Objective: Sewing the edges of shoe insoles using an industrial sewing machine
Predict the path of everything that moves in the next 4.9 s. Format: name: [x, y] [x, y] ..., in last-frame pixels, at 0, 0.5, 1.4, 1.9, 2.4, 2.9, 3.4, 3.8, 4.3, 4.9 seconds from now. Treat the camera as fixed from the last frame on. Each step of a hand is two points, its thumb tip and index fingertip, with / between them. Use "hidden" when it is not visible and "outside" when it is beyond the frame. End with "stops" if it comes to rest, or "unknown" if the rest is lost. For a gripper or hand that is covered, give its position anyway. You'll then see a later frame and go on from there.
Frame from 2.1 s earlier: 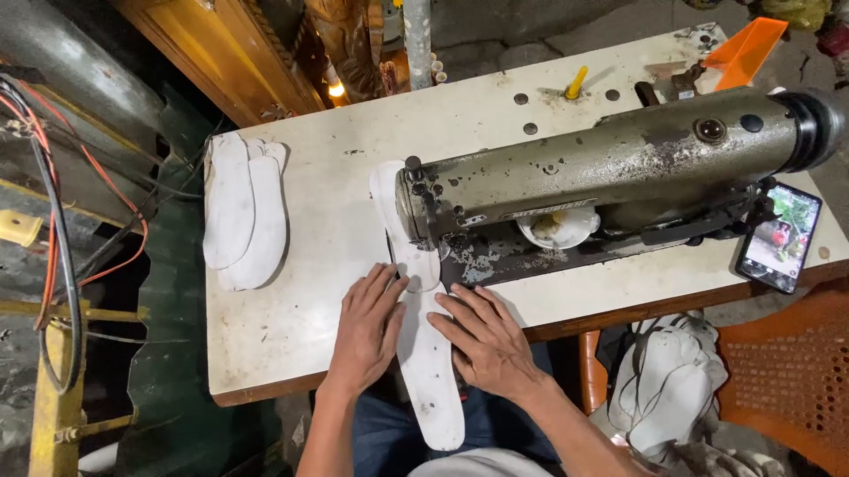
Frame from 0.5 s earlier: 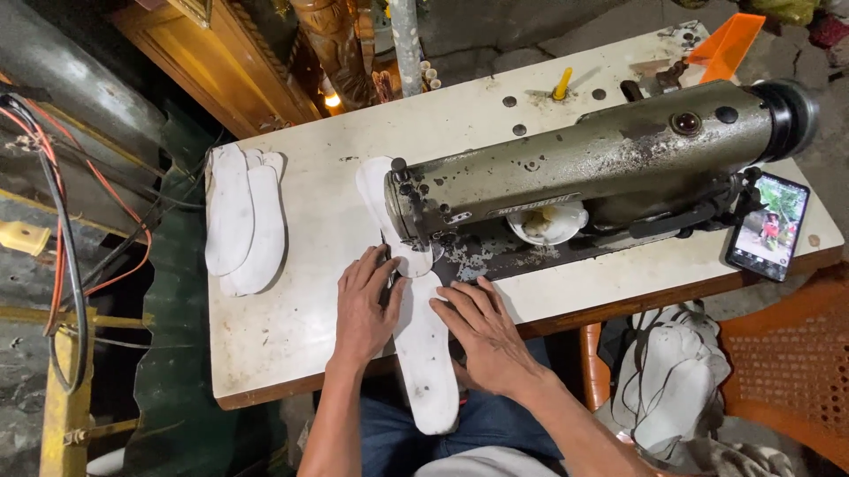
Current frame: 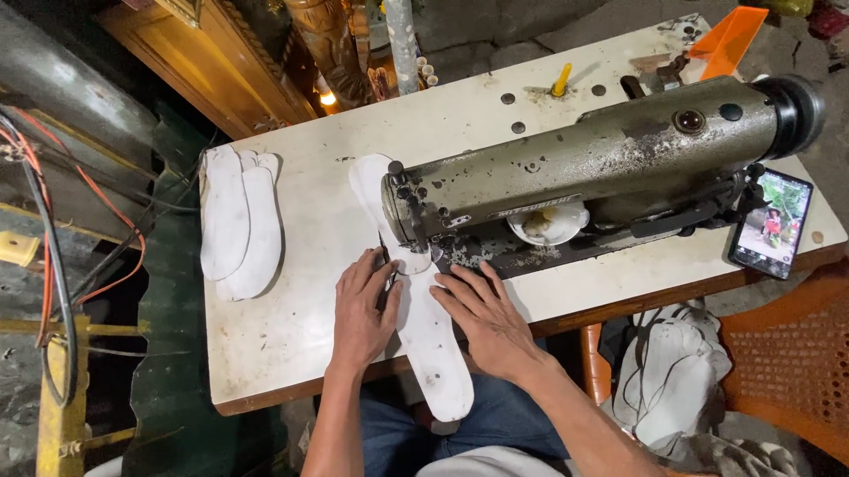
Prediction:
white shoe insole: [382, 216] [379, 210] [375, 193] [376, 187] [376, 182] [376, 176] [376, 168] [374, 167] [365, 167] [348, 188]
white shoe insole: [430, 344] [431, 334] [422, 325] [425, 321] [424, 313] [425, 309] [426, 305] [425, 302] [427, 299] [420, 290]
left hand: [400, 285]/[397, 267] [387, 261]/[386, 243] [388, 237]/[379, 218] [387, 234]/[378, 209] [386, 236]/[380, 204] [379, 240]/[376, 200] [369, 223]/[375, 185] [366, 226]/[358, 181] [359, 200]/[351, 186] [342, 210]/[324, 207]
right hand: [460, 311]/[428, 292] [455, 305]/[434, 294] [451, 317]/[432, 297] [452, 307]/[433, 293] [444, 300]/[437, 283] [445, 301]/[438, 285] [446, 302]/[438, 286] stops

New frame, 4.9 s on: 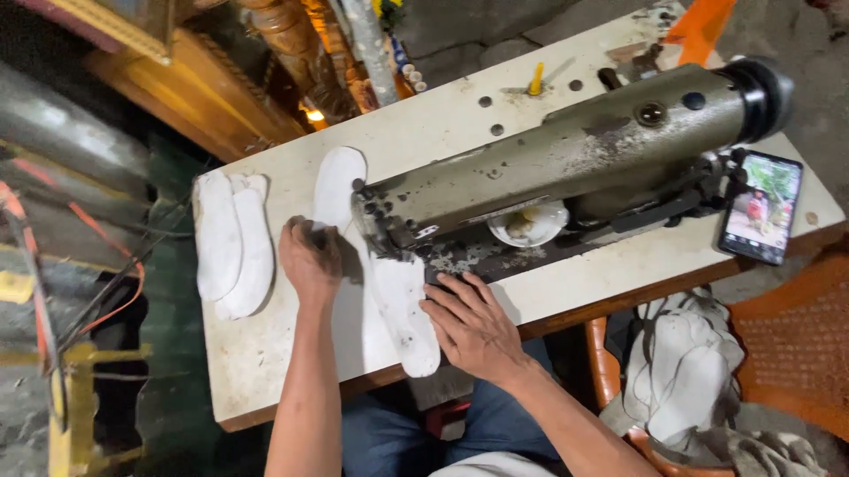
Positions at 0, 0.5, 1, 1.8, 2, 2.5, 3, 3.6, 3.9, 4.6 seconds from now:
white shoe insole: [332, 205] [225, 240] stops
white shoe insole: [402, 302] [398, 299] [401, 291] [395, 286] [395, 281] [394, 275] [392, 272] [390, 269] [391, 265] [393, 262]
left hand: [329, 227]/[311, 225] [219, 266]/[191, 262] [403, 320]/[381, 285] [404, 319]/[383, 286] [404, 318]/[383, 286] [407, 321]/[385, 287] [414, 327]/[390, 289] [410, 325]/[388, 287] [369, 287]/[363, 263] [374, 257]/[372, 229]
right hand: [430, 318]/[420, 305] [428, 322]/[416, 309] [428, 320]/[417, 309] [421, 317]/[422, 299] [420, 316]/[420, 299] [417, 316]/[420, 297] [415, 318]/[418, 294] [417, 317]/[420, 296] [418, 317]/[422, 295] [420, 319]/[421, 287]

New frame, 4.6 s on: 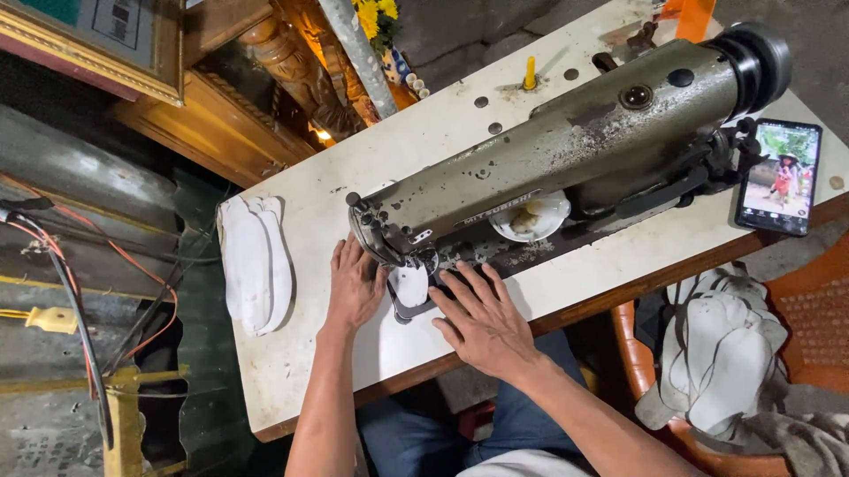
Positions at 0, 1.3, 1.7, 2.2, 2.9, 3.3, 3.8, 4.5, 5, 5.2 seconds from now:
white shoe insole: [403, 269] [399, 265] [392, 258] [369, 249] [364, 295] [385, 315] [408, 320] [409, 313] [408, 309] [408, 306]
left hand: [387, 265]/[383, 239] [380, 254]/[376, 227] [377, 253]/[369, 227] [372, 260]/[358, 242] [371, 327]/[358, 308] [398, 360]/[381, 337] [435, 387]/[418, 357] [427, 384]/[415, 355] [419, 377]/[411, 352] [420, 375]/[410, 349]

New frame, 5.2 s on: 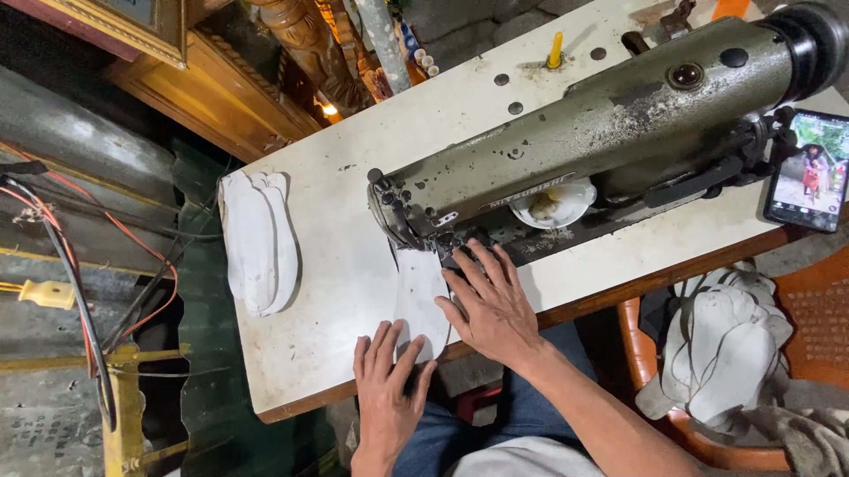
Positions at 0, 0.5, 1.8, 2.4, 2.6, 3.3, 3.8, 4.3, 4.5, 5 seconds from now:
white shoe insole: [422, 294] [422, 288] [425, 277] [429, 271] [429, 269] [427, 267] [424, 262] [409, 254] [401, 245] [398, 239]
white shoe insole: [736, 372] [736, 372] [736, 372] [736, 372] [744, 348] [745, 365] [747, 366] [629, 373] [579, 375] [422, 351]
left hand: [432, 365]/[423, 338] [436, 357]/[430, 331] [440, 337]/[432, 317] [444, 328]/[435, 306] [444, 326]/[434, 303] [441, 316]/[431, 293] [410, 293]/[412, 271] [409, 267]/[398, 239] [405, 264]/[400, 235] [397, 257]/[392, 233]
right hand: [438, 300]/[445, 272] [443, 297]/[444, 271] [649, 337]/[649, 328] [698, 347]/[736, 336] [712, 352]/[761, 351] [769, 359]/[771, 365] [789, 337]/[773, 344] [639, 345]/[644, 326] [598, 351]/[600, 331] [458, 320]/[453, 284]

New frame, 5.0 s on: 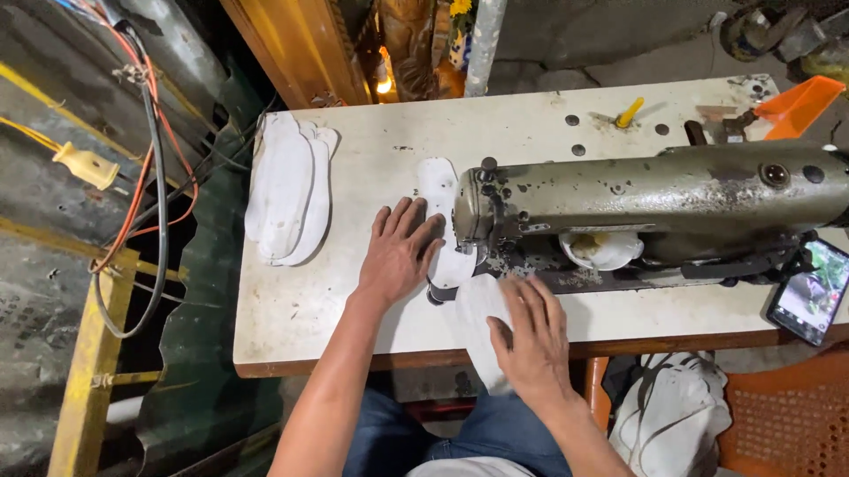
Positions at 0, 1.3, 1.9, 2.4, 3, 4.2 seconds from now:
white shoe insole: [444, 225] [443, 211] [441, 206] [440, 202] [435, 193] [413, 206]
white shoe insole: [488, 331] [467, 338] [471, 338] [476, 334] [474, 327] [487, 323]
left hand: [440, 242]/[438, 218] [444, 250]/[443, 225] [445, 253]/[449, 231] [441, 249]/[445, 229] [445, 248]/[445, 226] [422, 241]/[395, 218]
right hand: [491, 318]/[502, 282] [465, 316]/[460, 300] [463, 318]/[463, 297] [466, 314]/[464, 290] [469, 307]/[464, 282] [493, 294]/[490, 281]

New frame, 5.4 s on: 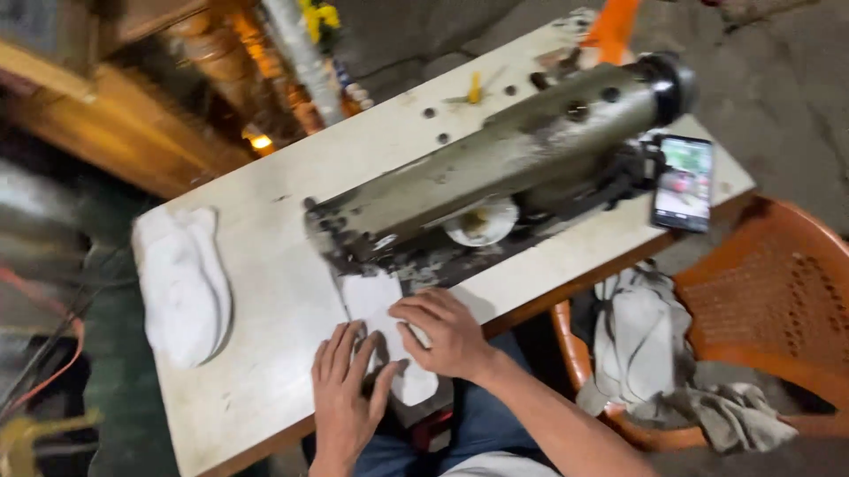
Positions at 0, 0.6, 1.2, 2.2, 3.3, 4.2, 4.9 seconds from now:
white shoe insole: [387, 331] [380, 334] [379, 329] [381, 321] stops
left hand: [395, 366]/[377, 337] [368, 361]/[365, 335] [385, 360]/[366, 334] [375, 349]/[362, 326] [384, 347]/[364, 326] [369, 327]/[347, 300] [367, 308]/[345, 279]
right hand: [397, 326]/[389, 313] [720, 178]/[741, 159] [751, 138]/[755, 131] [420, 318]/[413, 304] [407, 327]/[399, 310] [412, 328]/[397, 309] [408, 348]/[397, 310]

